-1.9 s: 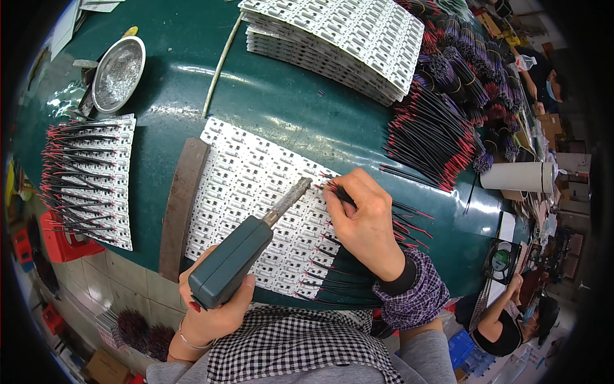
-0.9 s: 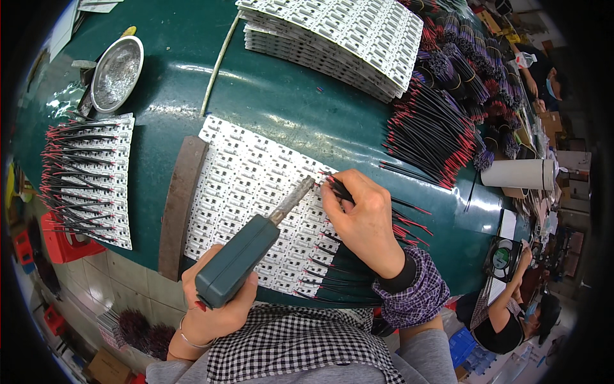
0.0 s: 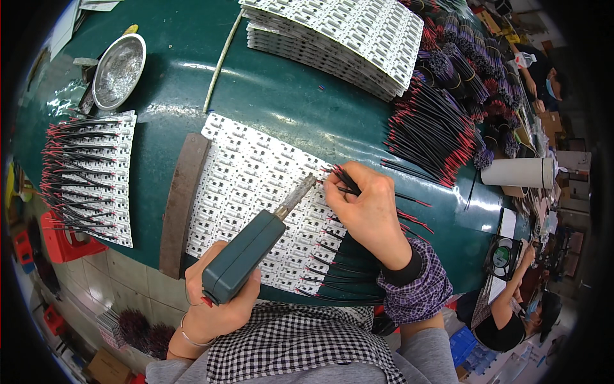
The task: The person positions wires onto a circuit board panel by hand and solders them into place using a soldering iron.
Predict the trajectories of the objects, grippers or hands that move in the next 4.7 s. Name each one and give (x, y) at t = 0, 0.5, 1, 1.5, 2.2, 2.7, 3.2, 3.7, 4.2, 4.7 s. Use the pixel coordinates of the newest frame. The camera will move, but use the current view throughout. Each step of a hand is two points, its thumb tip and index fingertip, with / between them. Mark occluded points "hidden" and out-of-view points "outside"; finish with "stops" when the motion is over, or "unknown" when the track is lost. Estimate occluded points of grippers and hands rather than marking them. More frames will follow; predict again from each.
dark green soldering gun: (251, 248) (246, 250) (234, 255) (222, 256) (244, 258) (240, 262) (235, 265) (222, 267) (237, 268) (232, 272)
bunch of black red-tipped wires: (347, 181) (348, 179) (347, 181) (355, 212) (343, 203) (344, 197) (344, 195) (346, 222) (336, 215) (336, 213)
left hand: (254, 273)/(251, 261) (253, 275)/(248, 264) (246, 283)/(243, 267) (238, 287)/(225, 258) (248, 283)/(245, 272) (247, 287)/(243, 273) (246, 291)/(240, 278) (239, 295)/(238, 285) (244, 292)/(239, 279) (241, 298)/(237, 286)
right hand: (330, 182)/(335, 181) (331, 182)/(338, 181) (329, 182)/(338, 183) (339, 204)/(338, 191) (329, 206)/(331, 194) (329, 201)/(334, 191) (326, 197)/(333, 193) (327, 216)/(327, 206) (321, 214)/(324, 204) (320, 213)/(325, 203)

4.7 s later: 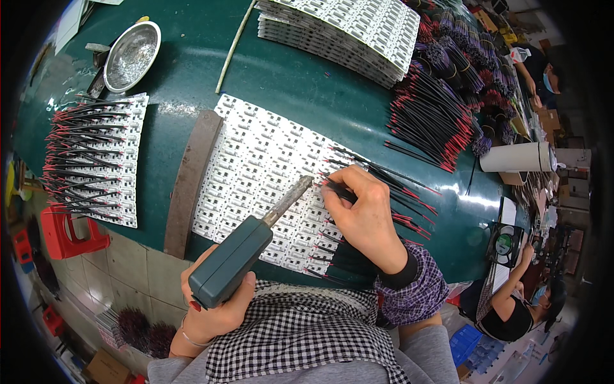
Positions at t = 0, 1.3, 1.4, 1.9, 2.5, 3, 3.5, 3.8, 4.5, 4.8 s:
dark green soldering gun: (240, 252) (230, 262) (231, 262) (242, 260) (241, 263) (218, 267) (225, 271) (237, 270) stops
bunch of black red-tipped wires: (343, 192) (338, 208) (338, 207) (336, 203) (337, 200) (340, 201) (333, 218) (334, 219) (337, 211) (337, 210)
left hand: (248, 280)/(245, 267) (243, 288)/(237, 273) (243, 288)/(237, 272) (247, 286)/(244, 272) (246, 286)/(243, 274) (236, 297)/(225, 271) (239, 292)/(230, 277) (242, 292)/(240, 280) (242, 295)/(239, 284) (243, 296)/(240, 286)
right hand: (328, 192)/(332, 182) (322, 208)/(328, 199) (322, 207)/(327, 198) (322, 202)/(325, 195) (323, 201)/(325, 194) (333, 204)/(330, 192) (319, 215)/(324, 211) (319, 214)/(322, 210) (321, 212)/(324, 205) (322, 212)/(323, 203)

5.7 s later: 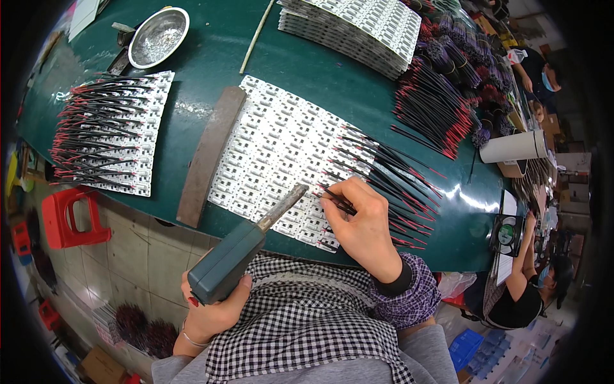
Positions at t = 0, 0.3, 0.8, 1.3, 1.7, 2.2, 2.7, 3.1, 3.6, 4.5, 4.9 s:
dark green soldering gun: (235, 254) (238, 255) (245, 255) (238, 258) (246, 258) (224, 260) (232, 263) (234, 264) (242, 266) (242, 267) (235, 268)
bunch of black red-tipped wires: (342, 202) (342, 202) (340, 201) (340, 198) (340, 197) (349, 198) (338, 218) (338, 220) (337, 218) stops
left hand: (247, 279)/(240, 264) (248, 278)/(243, 263) (252, 278)/(248, 264) (246, 284)/(241, 269) (250, 283)/(247, 271) (240, 290)/(230, 263) (245, 287)/(236, 269) (244, 287)/(237, 270) (247, 289)/(244, 275) (249, 289)/(246, 278) (244, 293)/(241, 280)
right hand: (326, 201)/(330, 196) (326, 202)/(331, 196) (323, 200)/(328, 195) (328, 196)/(331, 192) (326, 197)/(330, 193) (337, 199)/(337, 188) (321, 212)/(324, 211) (319, 212)/(322, 212) (320, 209)/(324, 210) stops

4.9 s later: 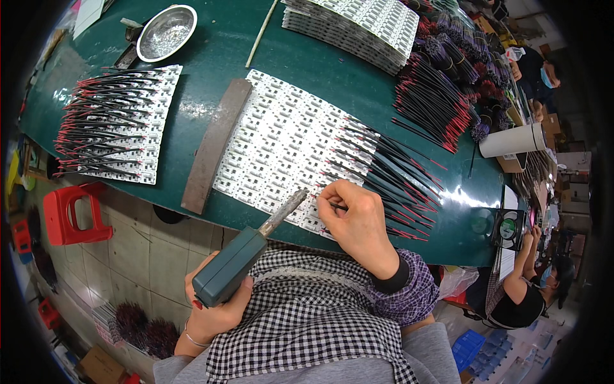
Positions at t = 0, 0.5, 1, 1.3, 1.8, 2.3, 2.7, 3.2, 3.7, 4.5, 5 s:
dark green soldering gun: (238, 258) (244, 259) (210, 239) (210, 220) (212, 209) (212, 202) (210, 216) (218, 248) (229, 264) (236, 269) (241, 271)
bunch of black red-tipped wires: hidden hidden hidden hidden (415, 131) (487, 141) (474, 141) (369, 205) (338, 211) (334, 210) (337, 201)
left hand: (247, 284)/(243, 270) (249, 284)/(245, 271) (233, 271)/(216, 241) (231, 253)/(215, 221) (234, 244)/(218, 212) (237, 246)/(222, 211) (232, 249)/(207, 216) (242, 278)/(222, 245) (246, 288)/(236, 275) (246, 293)/(241, 278) (248, 292)/(244, 280)
right hand: (324, 200)/(327, 197) (324, 200)/(326, 199) (383, 162)/(386, 147) (407, 122)/(409, 118) (399, 118)/(400, 114) (477, 126)/(483, 127) (474, 139)/(480, 133) (344, 216)/(348, 202) (321, 215)/(329, 209) stops

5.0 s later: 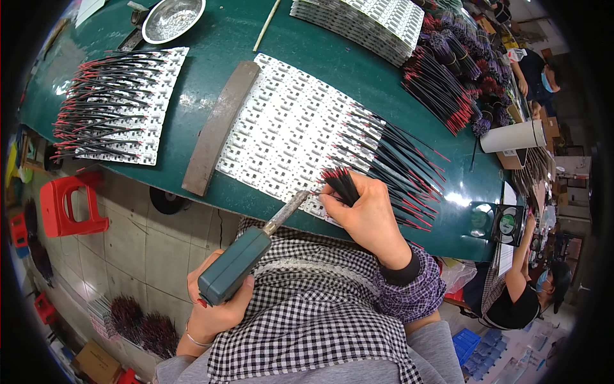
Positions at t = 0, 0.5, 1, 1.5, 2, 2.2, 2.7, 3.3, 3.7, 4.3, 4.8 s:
dark green soldering gun: (242, 258) (225, 259) (224, 262) (236, 263) (232, 266) (231, 267) (234, 269) (215, 259) (235, 268) (210, 256) (158, 156)
bunch of black red-tipped wires: (342, 186) (341, 193) (341, 206) (335, 205) (333, 205) (334, 202) (332, 199) (342, 217) (338, 215) (341, 216) (364, 104)
left hand: (249, 280)/(245, 267) (243, 282)/(234, 267) (242, 285)/(233, 269) (246, 285)/(240, 270) (243, 289)/(237, 273) (242, 290)/(235, 273) (242, 291)/(239, 277) (235, 288)/(220, 259) (243, 289)/(238, 274) (233, 285)/(216, 254) (246, 102)/(217, 71)
right hand: (326, 198)/(331, 194) (328, 198)/(333, 190) (323, 210)/(329, 198) (318, 208)/(324, 197) (318, 209)/(322, 198) (318, 208)/(322, 197) (318, 206)/(320, 197) (330, 219)/(324, 204) (326, 217)/(321, 202) (331, 217)/(327, 205) (351, 110)/(349, 96)

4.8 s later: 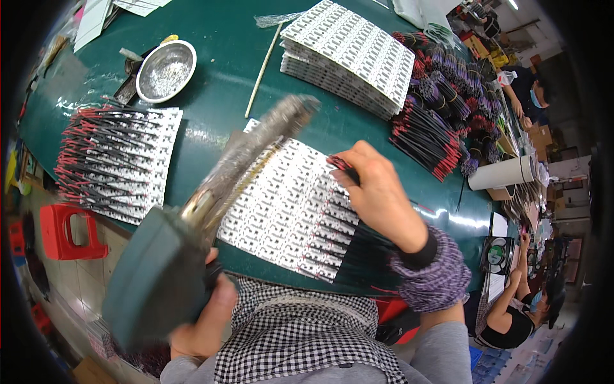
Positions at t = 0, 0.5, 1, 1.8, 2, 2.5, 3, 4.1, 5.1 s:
dark green soldering gun: (175, 250) hidden (211, 242) (220, 257) (227, 258) (226, 255) (221, 256) (285, 235) (304, 235)
white circuit board panel: (290, 204) (289, 196) (293, 204) (326, 227) stops
brown metal bar: (226, 154) (226, 154) (234, 193) (263, 211) (269, 200) (261, 203) stops
bunch of black red-tipped wires: (349, 171) (347, 219) (344, 221) (377, 246) (375, 240) (399, 244) (387, 203) (380, 191) (373, 190)
right hand: (338, 177)/(336, 163) (298, 218)/(282, 197) (293, 229)/(282, 208) (336, 254)/(326, 239) (331, 254)/(322, 235) (372, 244)/(360, 218) (378, 208)/(368, 183) (365, 196)/(368, 186) (364, 192)/(367, 190)

